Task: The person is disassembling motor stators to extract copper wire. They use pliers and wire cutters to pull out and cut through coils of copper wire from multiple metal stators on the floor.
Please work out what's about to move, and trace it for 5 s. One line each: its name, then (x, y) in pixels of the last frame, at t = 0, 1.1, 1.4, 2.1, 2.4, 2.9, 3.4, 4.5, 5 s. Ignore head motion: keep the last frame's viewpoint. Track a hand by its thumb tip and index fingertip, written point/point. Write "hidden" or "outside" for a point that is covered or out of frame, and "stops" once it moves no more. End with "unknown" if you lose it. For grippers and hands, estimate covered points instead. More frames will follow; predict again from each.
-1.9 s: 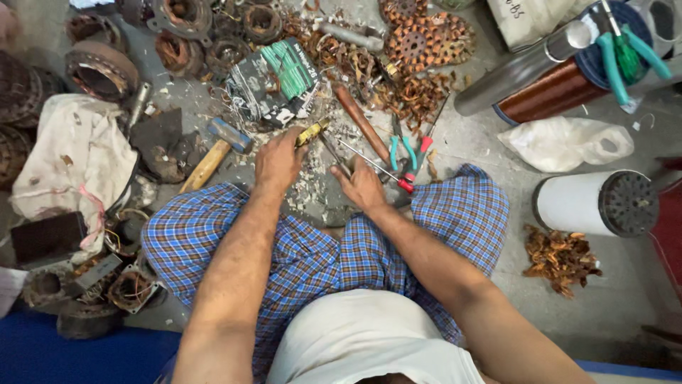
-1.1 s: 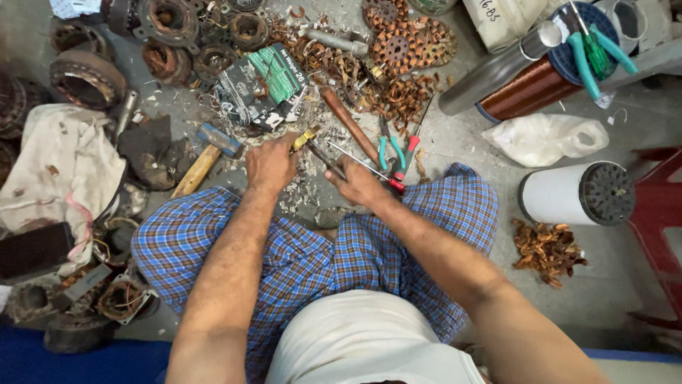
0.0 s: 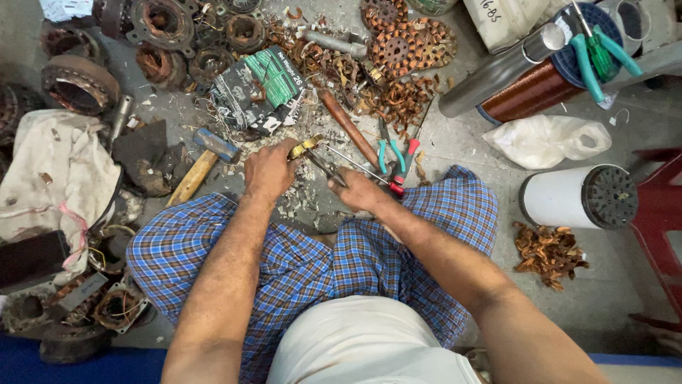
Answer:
small stator with yellow rim: (303, 147) (307, 152) (304, 146) (285, 146) (294, 147) (284, 153) (294, 157) (284, 142) (280, 131)
rusty metal pliers: (332, 174) (332, 184) (335, 177) (343, 195) (335, 196) (342, 197) stops
left hand: (301, 165)/(296, 143) (301, 165)/(297, 146) (300, 164)/(293, 144) (270, 149)/(272, 119) (295, 149)/(280, 138) (275, 140)/(268, 134) (300, 152)/(280, 145) (294, 144)/(281, 131) (287, 137)/(276, 128)
right hand: (326, 184)/(334, 186) (315, 187)/(337, 182) (324, 182)/(342, 181) (336, 210)/(347, 196) (325, 211)/(339, 197) (363, 185)/(369, 168) (360, 196)/(362, 187) (355, 202)/(357, 196) (554, 32)/(552, 24)

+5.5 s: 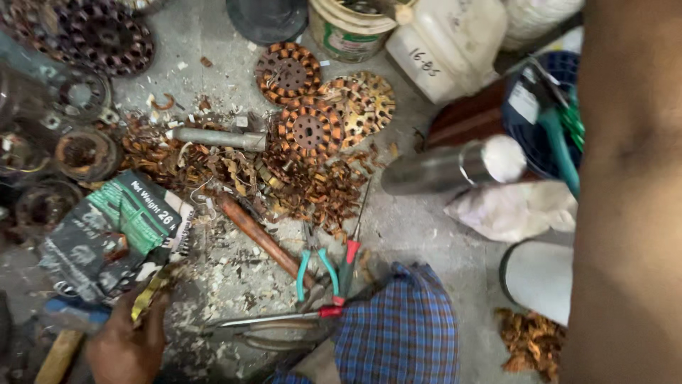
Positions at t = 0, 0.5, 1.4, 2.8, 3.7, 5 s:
small stator with yellow rim: (151, 293) (146, 326) (198, 284) (200, 300) (205, 304) (210, 300)
long screwdriver with red handle: (281, 317) (281, 317) (281, 317) (281, 317) (314, 330) (298, 365)
hammer with reddish-brown wooden handle: (260, 237) (260, 237) (260, 237) (260, 237) (297, 277) outside
short metal shaft: hidden hidden hidden (222, 305) (234, 323) (238, 317)
left hand: (163, 299)/(146, 289) (158, 326)/(138, 313) (202, 297)/(192, 276) (196, 318)/(193, 294) (221, 316)/(200, 292) (221, 309)/(204, 287)
right hand: (431, 120)/(436, 109) (401, 150)/(403, 140) (373, 256)/(374, 253) (235, 320)/(233, 309) (337, 327)/(330, 315) (306, 374)/(282, 347)

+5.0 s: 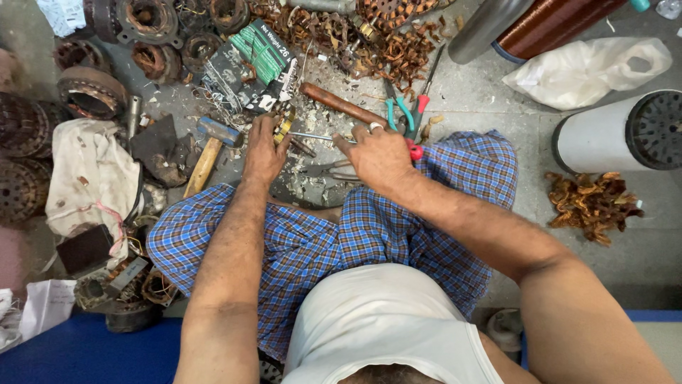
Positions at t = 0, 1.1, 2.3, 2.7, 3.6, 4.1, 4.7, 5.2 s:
long screwdriver with red handle: (354, 143) (346, 139) (356, 127) (355, 120) (370, 174) (379, 156) (359, 147) (365, 151)
right hand: (360, 155)/(341, 137) (332, 149)/(333, 146) (354, 129)/(330, 125) (339, 122)/(331, 125) (356, 163)/(345, 155) (385, 169)/(378, 148) (368, 159)/(362, 149) (378, 167)/(373, 153)

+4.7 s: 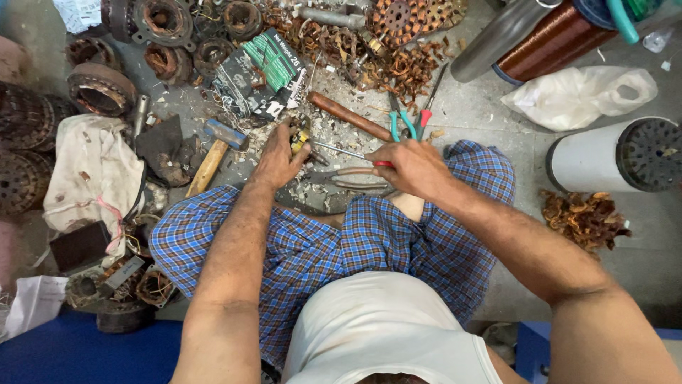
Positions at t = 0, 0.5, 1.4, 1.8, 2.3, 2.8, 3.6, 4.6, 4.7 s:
long screwdriver with red handle: (368, 159) (374, 163) (362, 146) (366, 154) (373, 155) (369, 149) (369, 133) (376, 147) (375, 145)
right hand: (376, 171)/(370, 161) (386, 180)/(382, 165) (375, 153)/(368, 151) (378, 164)/(379, 167) (389, 169)/(380, 159) (377, 161)/(374, 155) (383, 136)/(377, 134) (388, 163)/(383, 149) (387, 159)/(381, 145)

